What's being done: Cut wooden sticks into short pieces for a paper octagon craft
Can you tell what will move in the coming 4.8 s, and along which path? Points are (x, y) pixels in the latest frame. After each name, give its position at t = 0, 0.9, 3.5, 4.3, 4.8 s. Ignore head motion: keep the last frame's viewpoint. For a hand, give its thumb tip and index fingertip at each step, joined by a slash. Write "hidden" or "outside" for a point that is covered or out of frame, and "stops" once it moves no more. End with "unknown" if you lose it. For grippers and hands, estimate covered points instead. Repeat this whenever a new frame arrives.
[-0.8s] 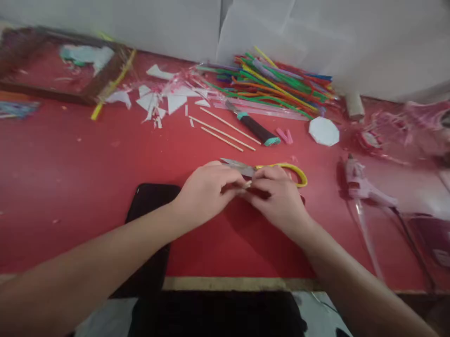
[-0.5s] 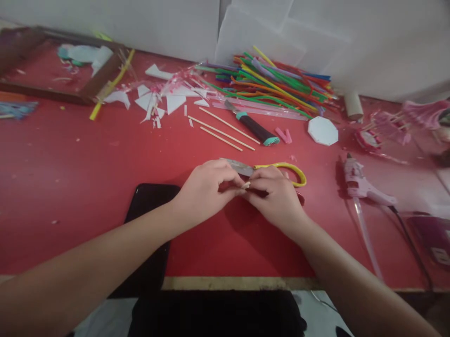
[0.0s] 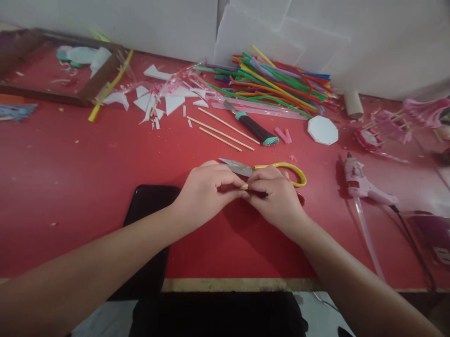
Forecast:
yellow and red handled scissors: (264, 172) (264, 175) hidden hidden (287, 172)
short wooden stick: (244, 187) (246, 192) (233, 221) (232, 169) (222, 180)
short wooden stick: (246, 186) (248, 194) (237, 210) (246, 168) (249, 152)
left hand: (249, 194)/(244, 190) (249, 194)/(245, 192) (249, 220)/(241, 221) (240, 174)/(230, 177) (218, 171)/(219, 167)
right hand: (243, 191)/(242, 197) (284, 175)/(278, 163) unknown

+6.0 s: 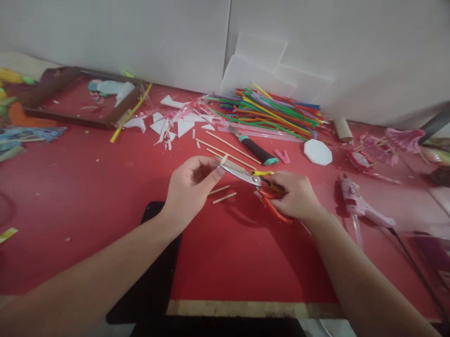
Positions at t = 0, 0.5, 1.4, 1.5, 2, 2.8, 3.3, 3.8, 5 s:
yellow and red handled scissors: (261, 183) (273, 194) (266, 202) (266, 203) (267, 202) (269, 209) (271, 214) (266, 201) (269, 206)
short wooden stick: (223, 161) (237, 179) (245, 194) (245, 194) (247, 194) (252, 203) (253, 209) (250, 193) (251, 201)
left hand: (226, 170)/(217, 169) (236, 186)/(231, 186) (238, 197)/(241, 199) (238, 198)/(240, 200) (235, 197)/(240, 200) (242, 210)/(257, 219) (244, 214)/(262, 223) (231, 198)/(242, 205) (244, 203)/(255, 215)
right hand: (261, 194)/(274, 194) (271, 202)/(280, 199) (261, 211)/(272, 206) (259, 212)/(271, 207) (267, 214)/(277, 210) (266, 218)/(273, 211) (273, 221)/(277, 214) (265, 214)/(273, 208) (270, 214)/(275, 206)

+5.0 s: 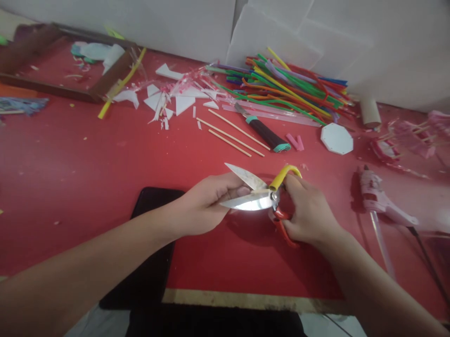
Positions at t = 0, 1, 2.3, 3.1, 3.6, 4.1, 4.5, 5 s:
yellow and red handled scissors: (275, 198) (277, 200) (276, 200) (276, 197) (276, 197) (277, 196) (275, 191) (289, 179)
short wooden stick: (257, 192) (260, 194) (257, 197) (259, 188) (260, 187) (260, 186) (259, 178) (238, 160)
left hand: (249, 194)/(260, 209) (257, 193)/(250, 212) (268, 200)/(255, 211) (262, 191)/(252, 206) (257, 188)/(256, 199) (253, 189)/(251, 198) (251, 181)/(250, 195) (233, 160)/(237, 181)
right hand: (276, 206)/(283, 199) (279, 210)/(288, 205) (271, 209)/(283, 199) (260, 214)/(278, 201) (260, 215)/(277, 202) (275, 212)/(288, 209) (260, 207)/(278, 193) (274, 192)/(288, 180)

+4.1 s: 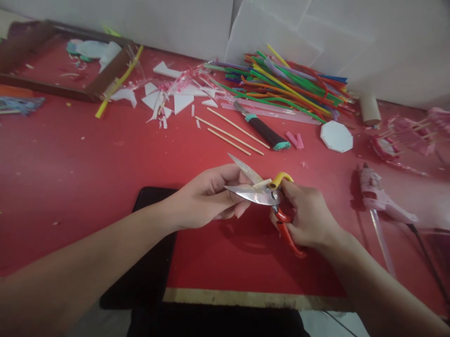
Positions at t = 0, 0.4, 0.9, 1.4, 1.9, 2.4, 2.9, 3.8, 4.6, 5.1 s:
yellow and red handled scissors: (276, 195) (275, 189) (288, 177) stops
short wooden stick: (259, 184) (258, 177) (237, 158) (234, 157) (257, 197) (254, 194) (253, 196) hidden (229, 175) (221, 180)
tiny wooden stick stub: hidden hidden hidden hidden hidden hidden hidden hidden (256, 192) (279, 170)
left hand: (252, 188)/(250, 197) (251, 179)/(249, 194) (232, 159)/(236, 180) (230, 164)/(231, 171) (245, 199)/(243, 205) (236, 200)/(242, 199) (235, 203)/(238, 205) (244, 195)/(243, 203) (229, 176)/(232, 169) (207, 138)/(216, 144)
right hand: (275, 210)/(287, 207) (260, 206)/(278, 191) (273, 190)/(288, 179) (298, 192)/(290, 176) (267, 202)/(258, 198) (263, 200)/(255, 199) (267, 205)/(261, 212) (254, 208)/(252, 217) (258, 197)/(251, 195) (289, 173)/(277, 169)

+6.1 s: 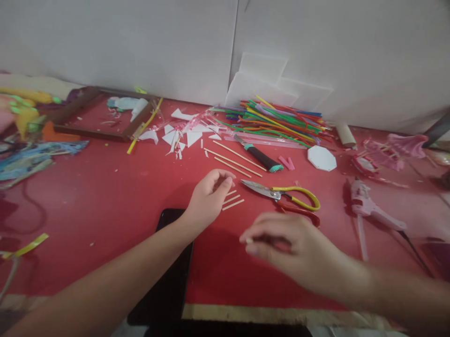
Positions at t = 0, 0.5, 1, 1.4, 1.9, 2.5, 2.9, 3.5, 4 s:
long wooden stick: (239, 155) (239, 155) (239, 155) (239, 155) (234, 158) (249, 179) (249, 172) (247, 170) (247, 174)
left hand: (230, 179)/(232, 181) (231, 182)/(233, 184) (231, 183)/(232, 182) (231, 182)/(232, 182) (236, 176)/(231, 169) (231, 174)/(228, 177) (222, 166)/(218, 171) (214, 165)/(211, 168) (213, 168)/(206, 162)
right hand: (247, 240)/(241, 243) (202, 126)/(196, 125) (244, 157)/(240, 158) (252, 163)/(251, 165) (260, 178)/(257, 178) (274, 191)/(273, 184) (279, 182)/(276, 175) (291, 179)/(277, 170) (287, 184)/(281, 174)

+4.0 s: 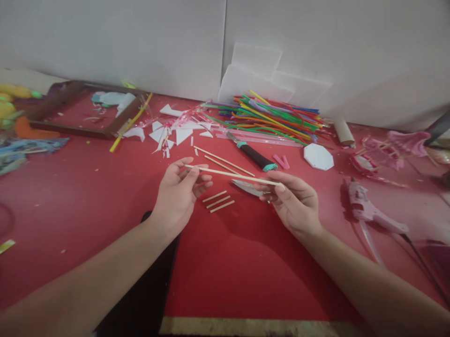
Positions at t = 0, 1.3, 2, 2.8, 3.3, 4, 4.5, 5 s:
short wooden stick: (222, 207) (222, 207) (222, 207) (222, 207) (228, 196) (234, 204) (234, 201) (233, 199)
long wooden stick: (233, 175) (169, 148) stops
long wooden stick: (224, 161) (224, 161) (218, 172) (201, 160) (213, 153) (209, 149) (229, 159) (241, 161)
right hand: (277, 186)/(271, 175) (253, 175)/(248, 176) (264, 177)/(259, 180) (229, 212)/(226, 209) (240, 201)/(235, 203) (235, 203)/(245, 188) (235, 202)/(235, 194) (232, 203)/(230, 206)

